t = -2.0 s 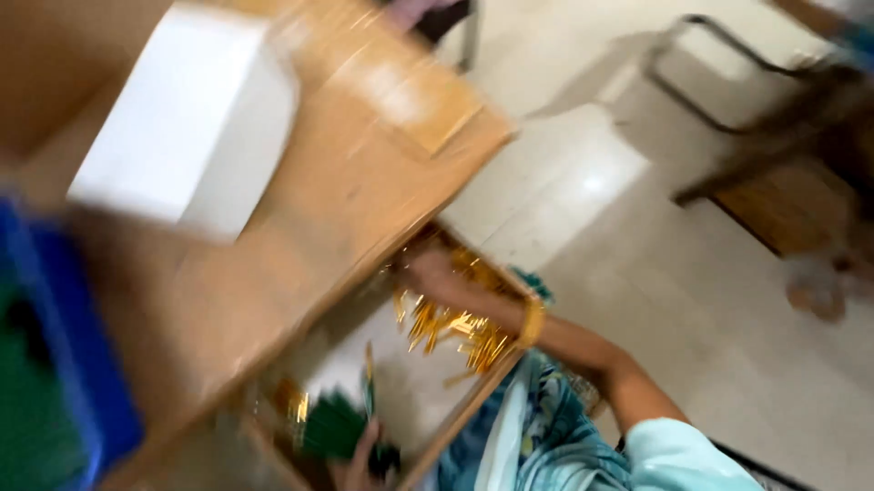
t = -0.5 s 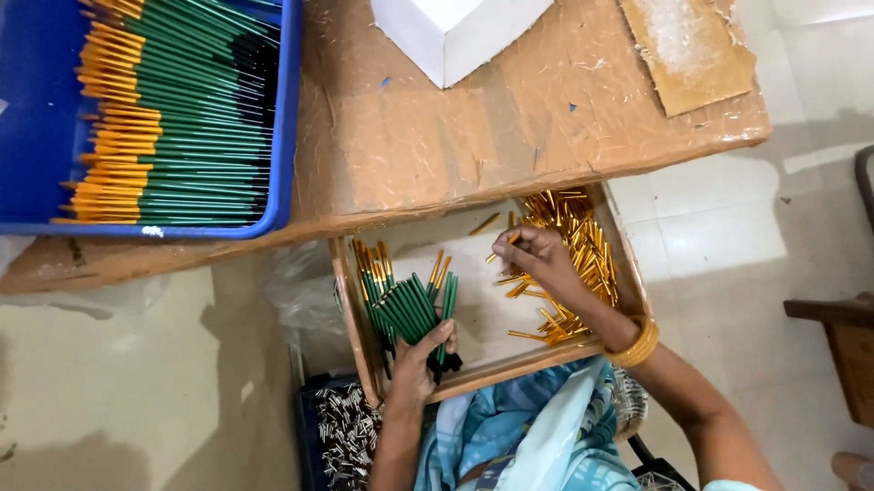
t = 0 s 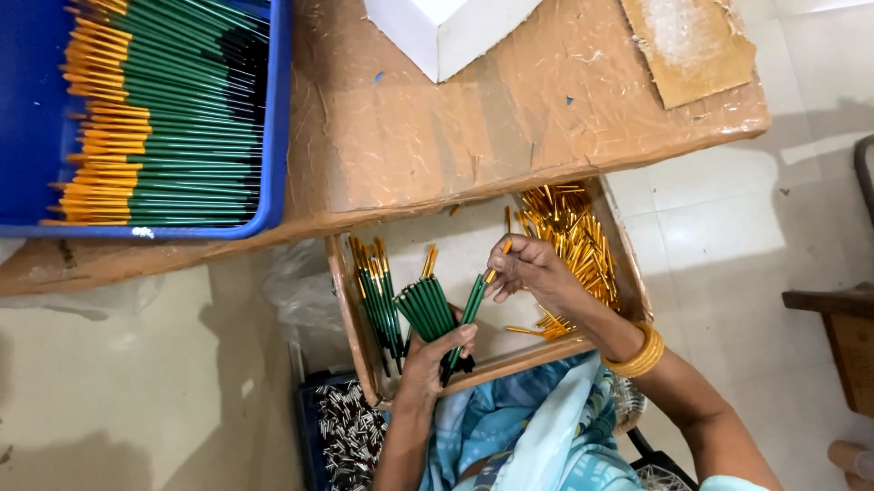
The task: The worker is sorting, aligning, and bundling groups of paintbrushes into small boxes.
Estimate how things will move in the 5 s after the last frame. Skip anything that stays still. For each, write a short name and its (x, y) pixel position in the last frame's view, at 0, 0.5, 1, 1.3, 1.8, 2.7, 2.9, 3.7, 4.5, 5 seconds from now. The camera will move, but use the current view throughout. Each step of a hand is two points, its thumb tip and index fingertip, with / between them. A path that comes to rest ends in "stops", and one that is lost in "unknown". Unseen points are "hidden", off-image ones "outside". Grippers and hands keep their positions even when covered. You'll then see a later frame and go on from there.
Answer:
bundle of green brush handles: (433, 316) (430, 316) (409, 311) (418, 316) (419, 333) (430, 311) (450, 326) (423, 313) (422, 324) (424, 310)
gold paintbrush tip: (498, 261) (463, 255) hidden hidden hidden hidden hidden hidden hidden hidden
gold paintbrush tip: hidden hidden (479, 244) (481, 267) (471, 284) hidden hidden hidden hidden hidden
gold paintbrush tip: hidden hidden hidden hidden hidden (498, 266) (488, 289) (454, 279) hidden hidden
gold paintbrush tip: hidden hidden hidden hidden hidden hidden hidden (495, 251) (473, 276) hidden
left hand: (468, 328)/(460, 318) (450, 321)/(438, 313) (443, 322)/(440, 309) (455, 325)/(448, 312) (446, 339)/(434, 326) (465, 323)/(461, 315) (465, 329)/(452, 317) (454, 319)/(452, 310) (447, 332)/(439, 331) (457, 321)/(455, 309)
right hand: (501, 256)/(496, 265) (486, 232)/(472, 225) (478, 247)/(474, 247) (480, 268)/(479, 273) (533, 212)/(529, 199) (497, 263)/(494, 268) (497, 272)/(494, 283) (499, 248)/(495, 254) (528, 212)/(525, 201) (500, 246)/(496, 248)

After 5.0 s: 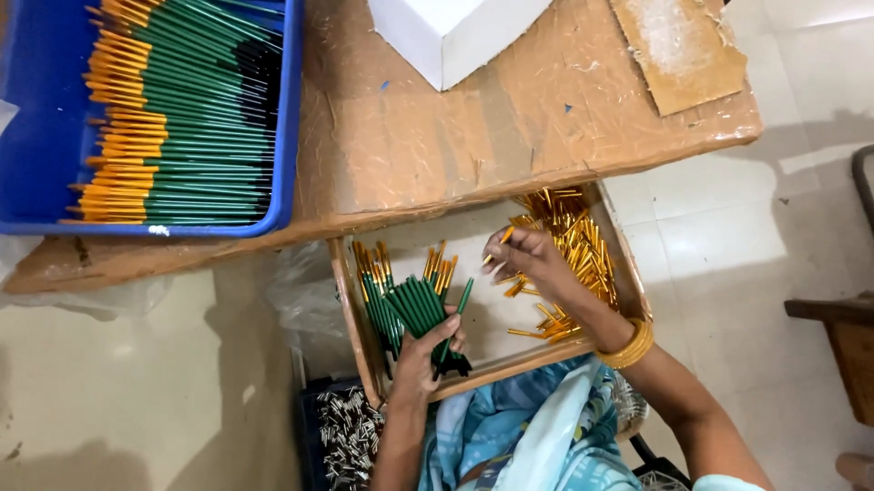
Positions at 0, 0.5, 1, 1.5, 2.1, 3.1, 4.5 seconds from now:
bundle of green brush handles: (421, 312) (432, 316) (414, 323) (418, 312) (441, 329) (431, 325) (432, 291)
gold paintbrush tip: (498, 245) (493, 271) (467, 275) hidden hidden hidden hidden
gold paintbrush tip: hidden hidden hidden (482, 253) (465, 277) hidden hidden
left hand: (453, 322)/(452, 311) (469, 322)/(465, 312) (440, 330)/(433, 322) (447, 317)/(445, 308) (445, 335)/(435, 317) (454, 329)/(449, 320) (467, 303)/(461, 295)
right hand: (495, 247)/(491, 250) (489, 272)/(489, 277) (502, 221)/(487, 196) (484, 250)/(480, 253) (492, 252)/(490, 252) (469, 274)/(468, 284) (496, 247)/(498, 256)

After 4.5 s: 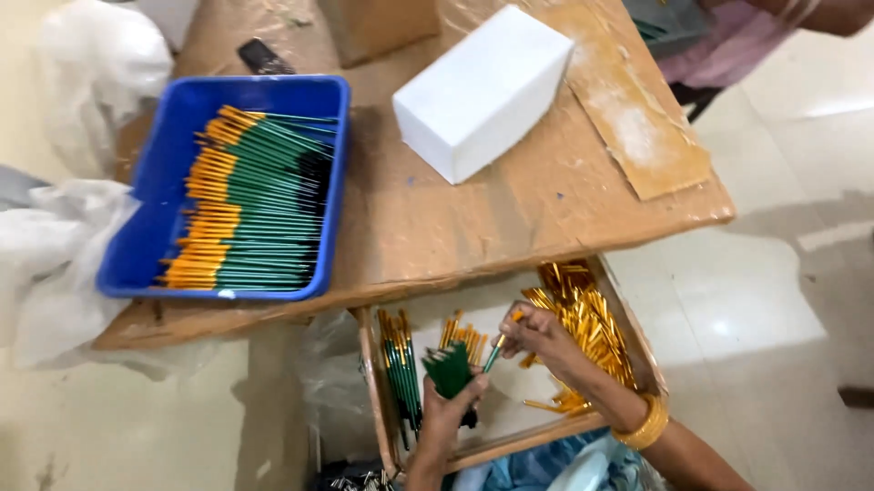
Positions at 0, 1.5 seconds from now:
bundle of green brush handles: (449, 372) (412, 381)
left hand: (484, 383)/(478, 375) (433, 392)/(428, 381)
right hand: (506, 326)/(509, 335) (523, 306)/(524, 302)

